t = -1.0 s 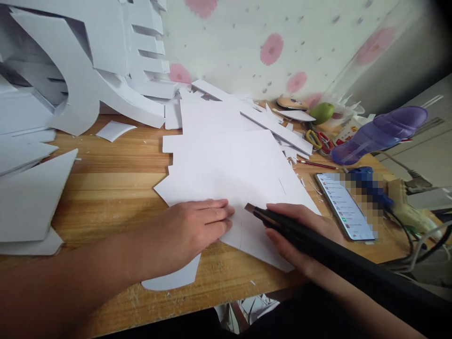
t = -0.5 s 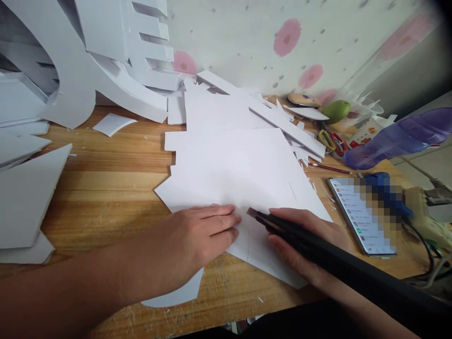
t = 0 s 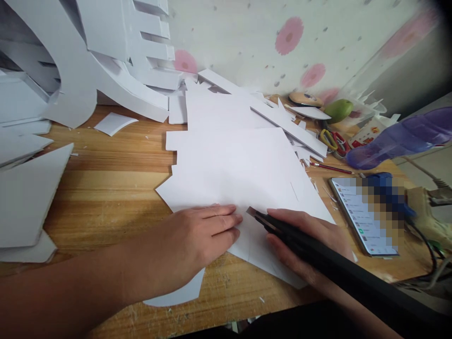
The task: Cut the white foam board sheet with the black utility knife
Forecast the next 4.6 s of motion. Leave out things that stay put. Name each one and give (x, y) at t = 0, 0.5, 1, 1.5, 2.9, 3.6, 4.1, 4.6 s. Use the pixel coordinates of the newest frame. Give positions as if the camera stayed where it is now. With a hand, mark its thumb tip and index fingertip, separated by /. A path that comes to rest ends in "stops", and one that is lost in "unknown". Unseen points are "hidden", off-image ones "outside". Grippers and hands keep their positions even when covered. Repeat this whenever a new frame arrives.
black utility knife: (338, 266) (339, 271) (335, 270) (346, 271) outside outside outside outside
right hand: (273, 235)/(269, 216) (275, 236)/(270, 218) (272, 234)/(267, 216) (271, 237)/(266, 219) (304, 287)/(295, 267) (328, 321)/(314, 306) (334, 329)/(323, 314) (359, 328)/(354, 297)

